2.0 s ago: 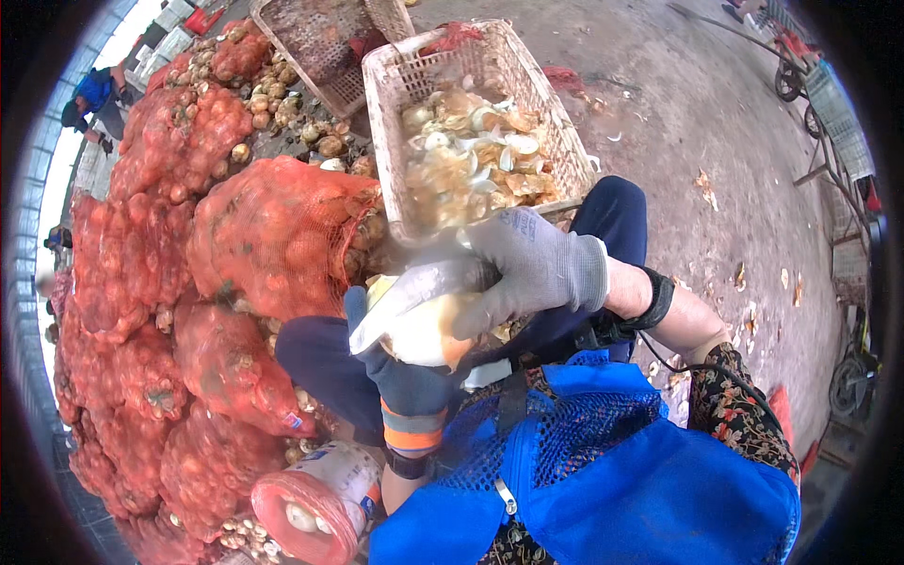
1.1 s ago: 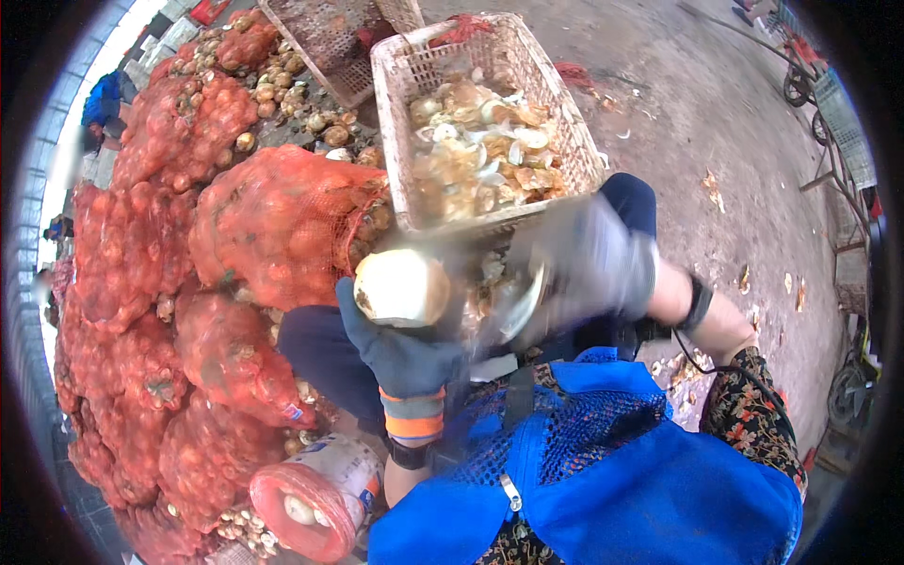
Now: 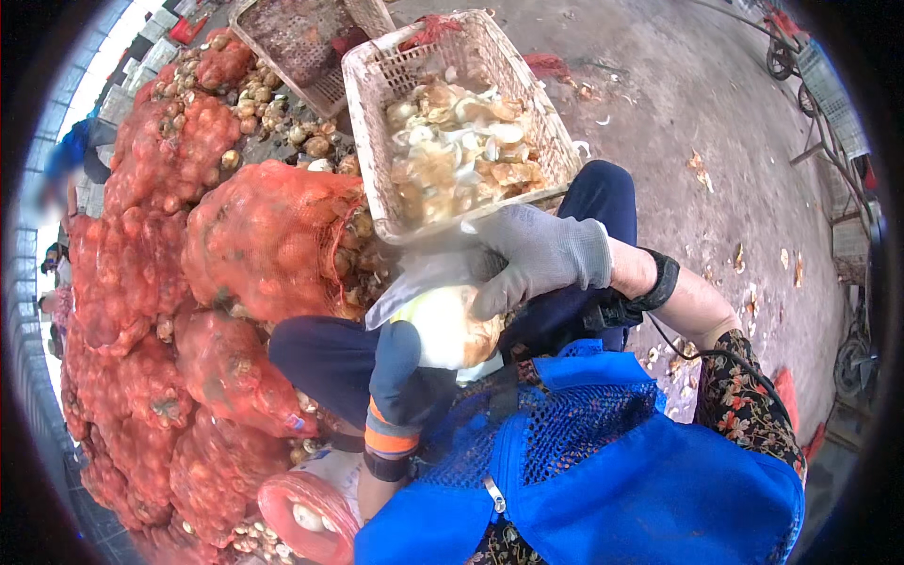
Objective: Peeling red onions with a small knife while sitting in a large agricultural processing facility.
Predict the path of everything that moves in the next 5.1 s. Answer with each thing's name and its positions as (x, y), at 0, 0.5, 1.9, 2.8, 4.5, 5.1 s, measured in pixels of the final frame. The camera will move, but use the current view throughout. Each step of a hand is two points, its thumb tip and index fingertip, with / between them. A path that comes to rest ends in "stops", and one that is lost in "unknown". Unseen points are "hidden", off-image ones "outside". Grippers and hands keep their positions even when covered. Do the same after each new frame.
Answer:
small curved knife: (444, 270) (454, 294) (424, 264) (475, 157) (425, 198) (383, 293)
pale peeled onion: (444, 325) (445, 310) (438, 315) (366, 322) (337, 333) (389, 339)
left hand: (401, 321)/(450, 282) (443, 323)/(444, 292) (483, 324)/(416, 264) (321, 323)/(348, 289) (318, 345)/(340, 300) (415, 352)/(377, 292)
right hand: (479, 312)/(475, 268) (482, 322)/(496, 294) (471, 315)/(468, 297) (504, 218)/(492, 173) (431, 249)/(446, 193) (427, 328)/(425, 300)

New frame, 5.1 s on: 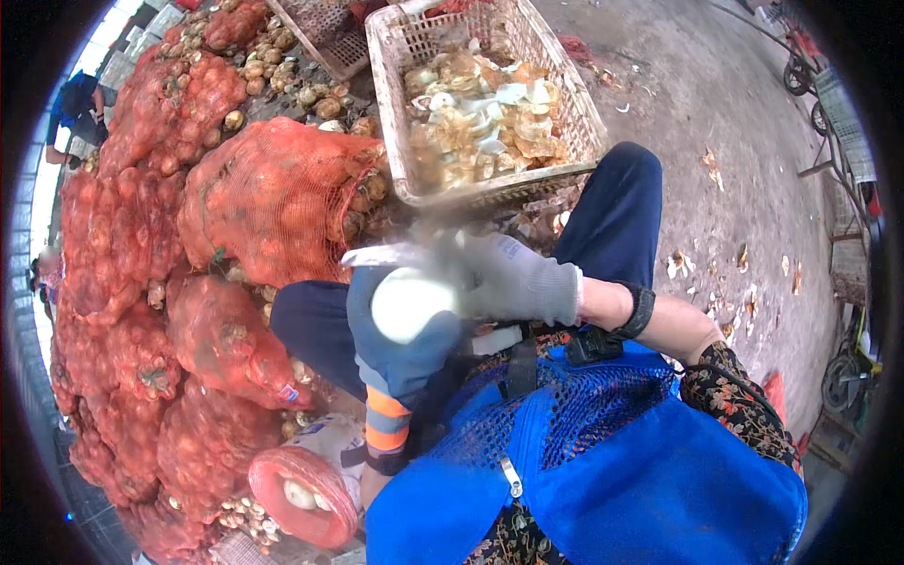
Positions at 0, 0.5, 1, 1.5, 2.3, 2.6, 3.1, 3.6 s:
small curved knife: (403, 256) (437, 205) (470, 258) (447, 268) (413, 282) (453, 235) (475, 167) (492, 116)
pale peeled onion: (412, 304) (382, 292) (439, 316) (395, 303) (398, 296) (367, 306) (353, 305) (275, 476)
left hand: (442, 319)/(401, 253) (453, 283)/(414, 257) (409, 343)/(439, 270) (352, 330)/(388, 282) (361, 305)/(387, 263) (331, 330)/(356, 289) (330, 314)/(343, 281) (285, 471)/(266, 476)
right hand: (449, 296)/(447, 266) (458, 250)/(463, 222) (483, 299)/(470, 290) (512, 281)/(508, 243) (454, 282)/(442, 271) (475, 260)/(465, 233) (502, 230)/(504, 209) (486, 135)/(482, 126)

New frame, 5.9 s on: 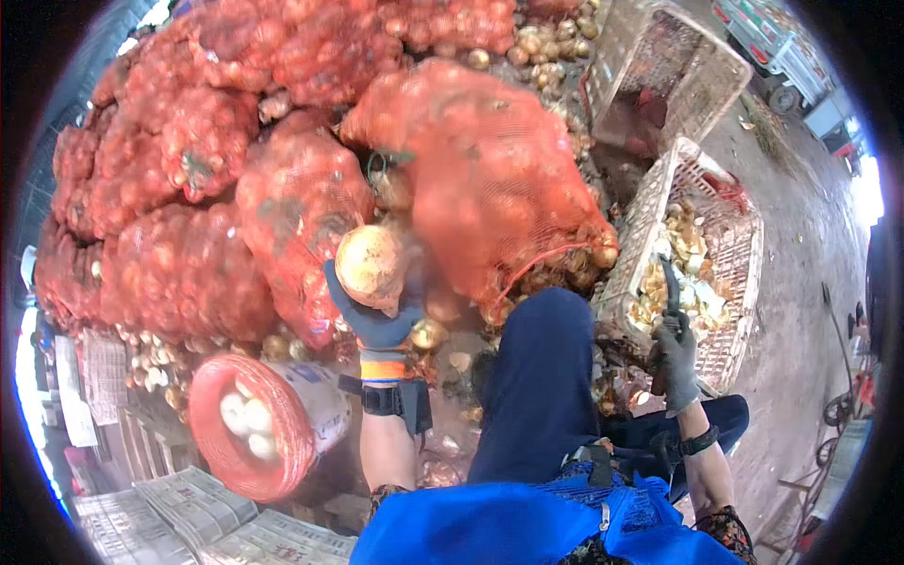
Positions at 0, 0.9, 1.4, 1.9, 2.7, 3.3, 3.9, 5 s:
small curved knife: (672, 308) (685, 365) (701, 405) (680, 414) (668, 408) (665, 411) hidden (683, 347)
large golden-skinned onion: (371, 266) (663, 398) (629, 354) (621, 364) (627, 369) (637, 358) (618, 358) (566, 354)
left hand: (400, 268)/(357, 242) (664, 408)/(678, 370) (632, 364)/(636, 332) (619, 371)/(609, 320) (590, 329)/(637, 322) (623, 315)/(650, 329) (644, 344)/(639, 321) (608, 350)/(611, 319)
right hand: (659, 329)/(663, 315) (671, 409)/(668, 366) (702, 431)/(693, 413) (679, 460)/(676, 441) (664, 438)/(645, 424) (655, 437)/(647, 435) (614, 411)/(628, 371) (689, 350)/(665, 336)

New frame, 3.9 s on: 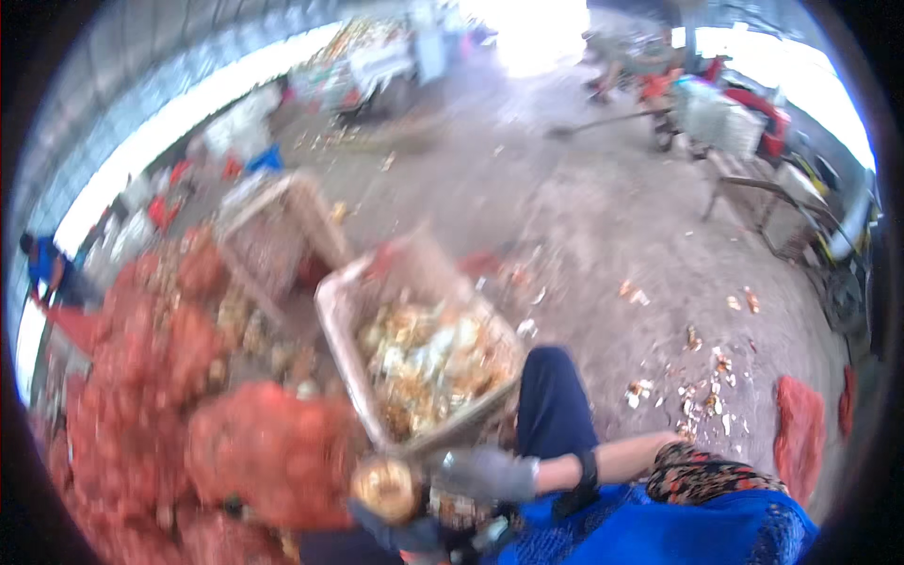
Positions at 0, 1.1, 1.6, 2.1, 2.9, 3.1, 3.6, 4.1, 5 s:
small curved knife: hidden (412, 431) (434, 439) (425, 450) (432, 450) (434, 449) (439, 446) (443, 443) (420, 395)
large golden-skinned onion: (386, 487) (367, 514) (411, 464) (407, 468) (409, 468) (409, 466) (405, 467) (401, 476) (427, 516)
round onion end slice: hidden hidden hidden hidden hidden hidden hidden (411, 434) (432, 439)
left hand: (385, 466)/(376, 455) (396, 479)/(365, 473) (431, 462)/(384, 453) (377, 474)/(395, 456) (383, 464)/(393, 454) (384, 463)/(394, 455) (378, 465)/(391, 453) (372, 482)/(385, 458) (398, 506)/(391, 486)
right hand: (449, 494)/(434, 464) (405, 438)/(404, 437) (430, 449)/(428, 453) (449, 464)/(423, 445) (461, 465)/(448, 451) (453, 458)/(441, 452) (458, 465)/(445, 453) (424, 452)/(413, 440) (442, 420)/(412, 424)

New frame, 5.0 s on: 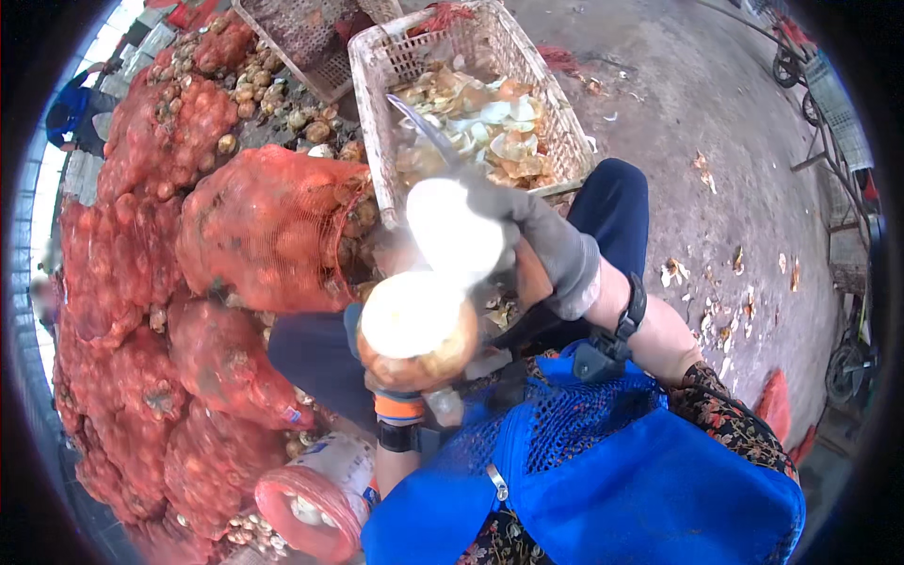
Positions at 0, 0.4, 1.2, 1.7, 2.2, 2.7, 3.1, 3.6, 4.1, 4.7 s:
small curved knife: (455, 160) (437, 156) (403, 205) (491, 283) (476, 283) (485, 286) (473, 292) (452, 279) (453, 284) (500, 173)
large golden-skinned onion: (417, 331) (421, 291) (407, 278) (385, 303) (378, 302) (378, 298) (365, 289) (358, 305) (369, 283) (357, 280)
left hand: (385, 312)/(384, 281) (355, 302)/(403, 256) (409, 292)/(349, 263) (368, 318)/(358, 290) (416, 322)/(381, 293) (375, 308)/(355, 276) (380, 298)/(348, 265) (286, 316)/(319, 270) (300, 318)/(344, 262) (361, 281)/(326, 249)
right hand: (479, 204)/(431, 200) (492, 249)/(458, 203) (434, 261)/(405, 207) (530, 312)/(510, 277) (513, 315)/(504, 291) (521, 313)/(509, 291) (503, 314)/(499, 303) (474, 301)/(486, 308) (471, 301)/(458, 334) (511, 175)/(491, 209)

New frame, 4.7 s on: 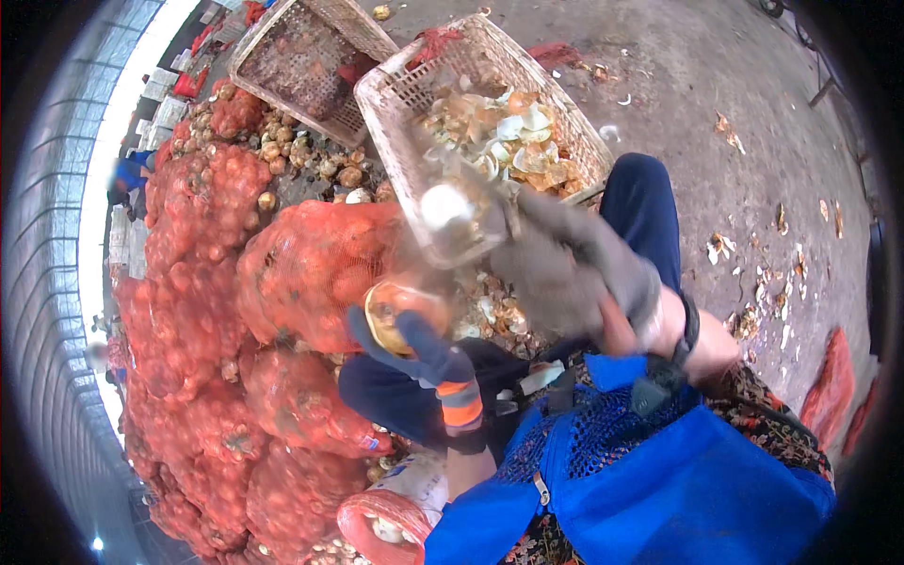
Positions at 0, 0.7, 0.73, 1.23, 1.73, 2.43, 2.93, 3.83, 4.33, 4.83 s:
small curved knife: (506, 212) (499, 240) (495, 241) (507, 294) (495, 330) (490, 316) (508, 330) (448, 281) (465, 327) (486, 333)
large golden-skinned onion: (407, 319) (459, 300) (454, 301) (411, 324) (351, 296) (496, 370) (502, 362) (448, 343) (467, 342) (477, 336)
left hand: (409, 321)/(376, 295) (472, 318)/(399, 290) (466, 314)/(396, 289) (441, 339)/(352, 302) (339, 330)/(323, 289) (449, 373)/(479, 325) (504, 378)/(494, 333) (382, 353)/(417, 296) (438, 359)/(460, 296) (472, 342)/(455, 310)
right hand: (518, 209)/(502, 249) (503, 251)/(505, 275) (503, 253)/(502, 276) (541, 330)/(516, 287) (514, 347)/(495, 313) (532, 352)/(483, 289) (549, 365)/(527, 310) (496, 315)/(478, 251) (509, 352)/(498, 299) (525, 355)/(532, 305)

